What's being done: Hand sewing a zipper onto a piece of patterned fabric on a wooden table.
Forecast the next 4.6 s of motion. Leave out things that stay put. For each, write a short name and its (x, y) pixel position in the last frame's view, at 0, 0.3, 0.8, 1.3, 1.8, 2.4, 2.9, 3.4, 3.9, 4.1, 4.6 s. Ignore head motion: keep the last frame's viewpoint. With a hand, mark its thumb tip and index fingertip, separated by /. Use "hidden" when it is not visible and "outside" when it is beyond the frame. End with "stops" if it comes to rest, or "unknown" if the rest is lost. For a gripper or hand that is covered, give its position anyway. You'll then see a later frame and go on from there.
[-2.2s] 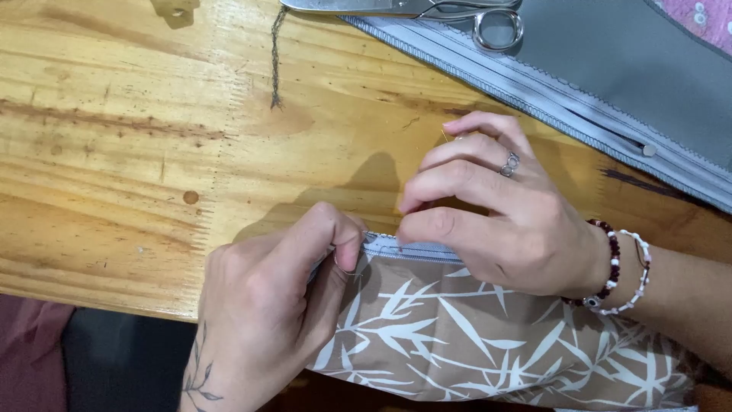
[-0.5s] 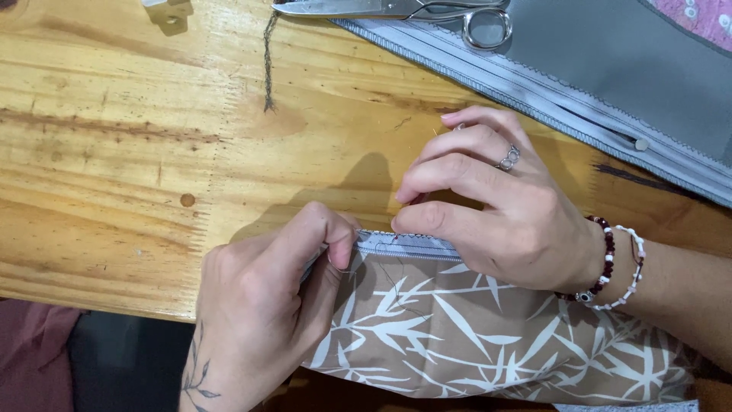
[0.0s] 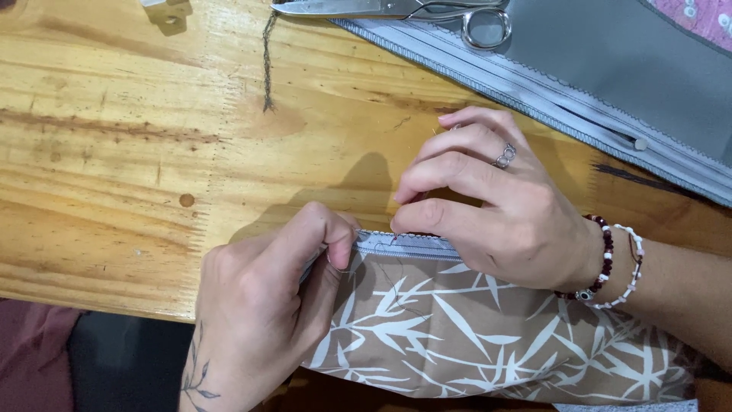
tan leaf-patterned fabric with zipper: (483, 320) (482, 320) (484, 326) (485, 329) (492, 333) (496, 331) (494, 330) (494, 321) (477, 303) (473, 300) (475, 305)
small red seam ripper: (397, 233) (397, 237) (405, 243) (417, 252) (426, 249) hidden hidden (411, 206) (407, 203) (410, 202) (416, 201)
left hand: (331, 250)/(336, 259) (330, 251)/(334, 260) (328, 252)/(336, 261) (323, 254)/(338, 261) (325, 250)/(336, 264) (323, 251)/(331, 265) (311, 243)/(325, 256) (391, 241)/(385, 224) (363, 241)/(371, 243) (352, 236)/(371, 240) (359, 236)/(373, 243)
right hand: (425, 193)/(397, 224) (427, 194)/(398, 227) (422, 194)/(400, 231) (426, 214)/(407, 247) (437, 220)/(410, 240) (493, 223)/(451, 267) (433, 201)/(419, 201) (425, 186)/(414, 189) (417, 199)/(407, 210) (406, 209)/(409, 217) (406, 208)/(408, 218)

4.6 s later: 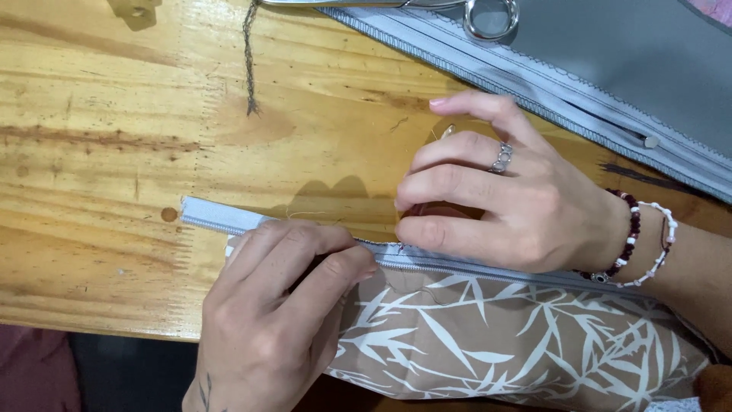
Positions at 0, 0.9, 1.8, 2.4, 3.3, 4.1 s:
tan leaf-patterned fabric with zipper: (475, 328) (476, 332) (482, 339) (486, 343) (346, 304) (369, 332)
small red seam ripper: (412, 212) (402, 247) hidden hidden hidden hidden
left hand: (351, 256)/(367, 259) (360, 250)/(378, 259) (359, 254)/(361, 254) (333, 273)/(344, 291) outside (142, 228)/(110, 192)
right hand: (401, 221)/(403, 230) (413, 205)/(403, 232) (416, 287)/(411, 274) (420, 294)/(425, 292) (413, 298)/(414, 286) (397, 288)/(400, 281)

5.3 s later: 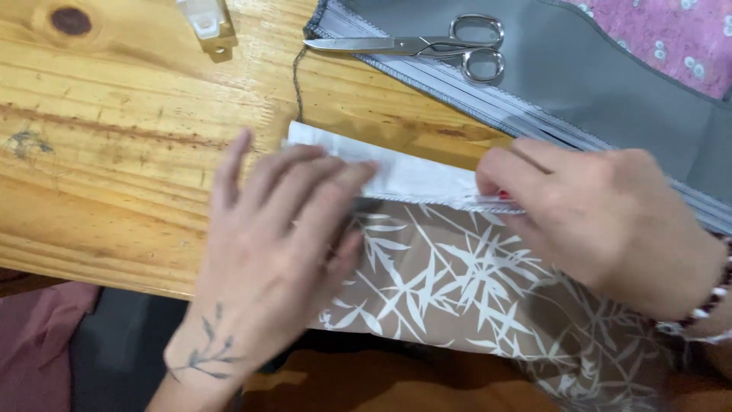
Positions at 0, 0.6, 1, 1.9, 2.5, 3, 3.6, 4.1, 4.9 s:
tan leaf-patterned fabric with zipper: (469, 263) (419, 266) (396, 262) (414, 263) (447, 272) (438, 268) (449, 272) (444, 268) (440, 266)
small red seam ripper: (503, 195) (402, 222) (397, 206) (411, 206) (437, 252) (435, 245) (450, 226) (462, 210) (454, 213)
left hand: (371, 226)/(369, 160) (351, 252)/(367, 230) (331, 263)/(341, 234) (366, 223)/(386, 216) (368, 211)/(379, 228) (368, 216)/(385, 229) (402, 231)/(412, 252) (396, 235)/(399, 255) (408, 248)/(409, 242)
right hand: (510, 199)/(497, 194) (413, 226)/(389, 228) (394, 221)/(383, 207) (420, 204)/(411, 205) (449, 254)/(441, 248) (445, 251)/(438, 240) (453, 263)/(443, 248) (466, 218)/(442, 222) (460, 222)/(438, 235)

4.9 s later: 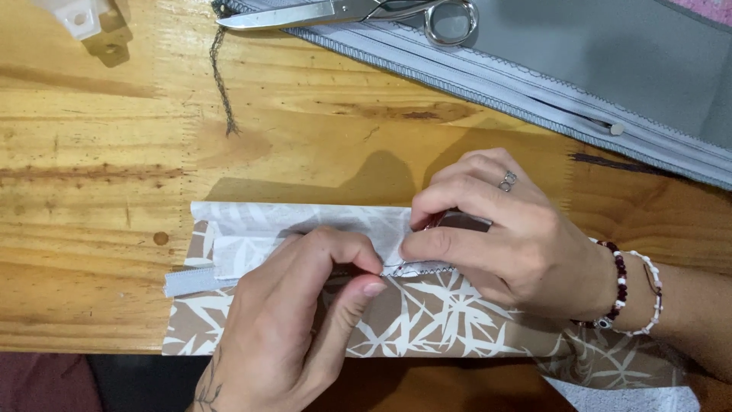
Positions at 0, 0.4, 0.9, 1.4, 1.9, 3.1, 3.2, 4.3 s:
tan leaf-patterned fabric with zipper: (412, 295) (414, 295) (413, 293) (416, 296) (420, 298) (428, 297) (428, 297) (421, 296)
small red seam ripper: (426, 224) (430, 217) (426, 219) (425, 217) (428, 223) (446, 214) (443, 215) (429, 222)
left hand: (372, 282)/(373, 270) (360, 271)/(373, 268) (380, 275)/(388, 253) (368, 277)/(389, 247) (372, 274)/(383, 254) (393, 274)/(394, 254) (395, 275)/(396, 255) (389, 272)/(400, 246)
right hand: (431, 239)/(409, 250) (430, 229)/(409, 233) (423, 235)/(410, 249) (429, 221)/(404, 250) (442, 209)/(405, 251) (423, 224)/(430, 228) (422, 229)/(429, 229) (411, 236)/(419, 230)

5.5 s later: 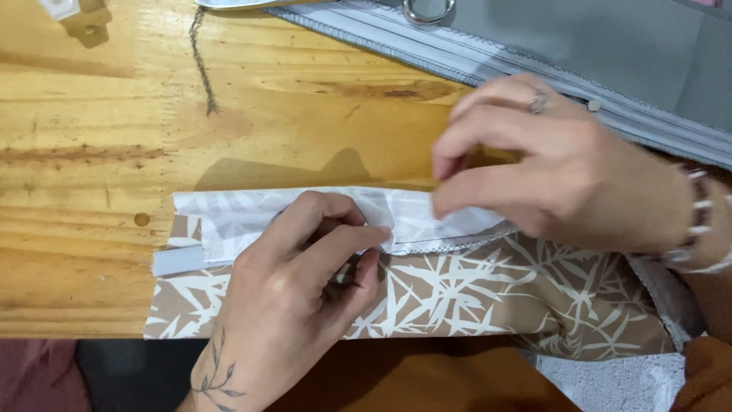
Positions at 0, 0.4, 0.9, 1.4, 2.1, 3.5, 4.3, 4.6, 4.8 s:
tan leaf-patterned fabric with zipper: (409, 275) (410, 272) (411, 272) (414, 275) (429, 282) (427, 282) (428, 284) (421, 285) (421, 285)
small red seam ripper: (455, 167) (421, 191) (420, 191) (436, 199) (447, 189) (495, 232) (510, 198) (500, 229) (479, 232)
left hand: (374, 248)/(384, 231) (377, 247)/(381, 235) (378, 254)/(388, 234) (379, 254)/(393, 240) (386, 258)/(390, 252) (394, 252)/(403, 227) (398, 269)/(413, 267) (415, 297)/(415, 219) (405, 271)/(405, 260)
right hand: (441, 212)/(439, 206) (415, 186)/(409, 211) (409, 199)/(403, 217) (442, 189)/(421, 236) (448, 219)/(441, 255) (450, 273)/(467, 276) (456, 206)/(468, 221) (434, 244)/(428, 251) (422, 256)/(411, 240)

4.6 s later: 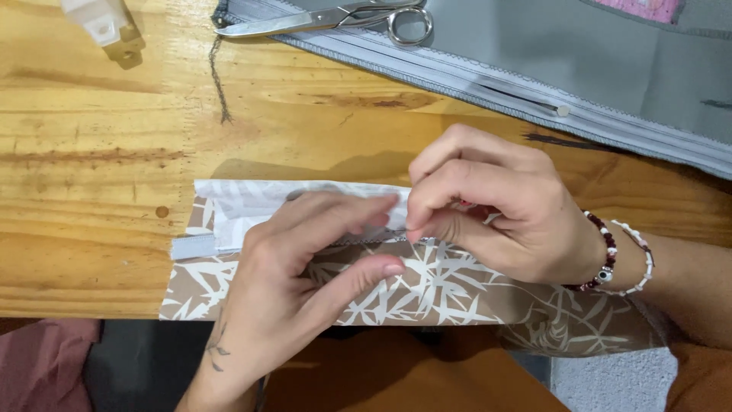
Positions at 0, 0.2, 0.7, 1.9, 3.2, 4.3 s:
tan leaf-patterned fabric with zipper: (409, 263) (409, 263) (349, 257) (343, 266) (318, 256) (313, 259)
small red seam ripper: (467, 205) (452, 211) hidden hidden hidden hidden
left hand: (397, 266)/(396, 200) (386, 242)/(388, 235) outside (276, 273)/(265, 264) (271, 255)/(269, 246) (271, 260)/(265, 248)
right hand: (412, 220)/(407, 227) (404, 233)/(394, 221) (385, 248)/(379, 233) (386, 221)/(353, 210) (333, 249)/(341, 245) (326, 254)/(328, 241)

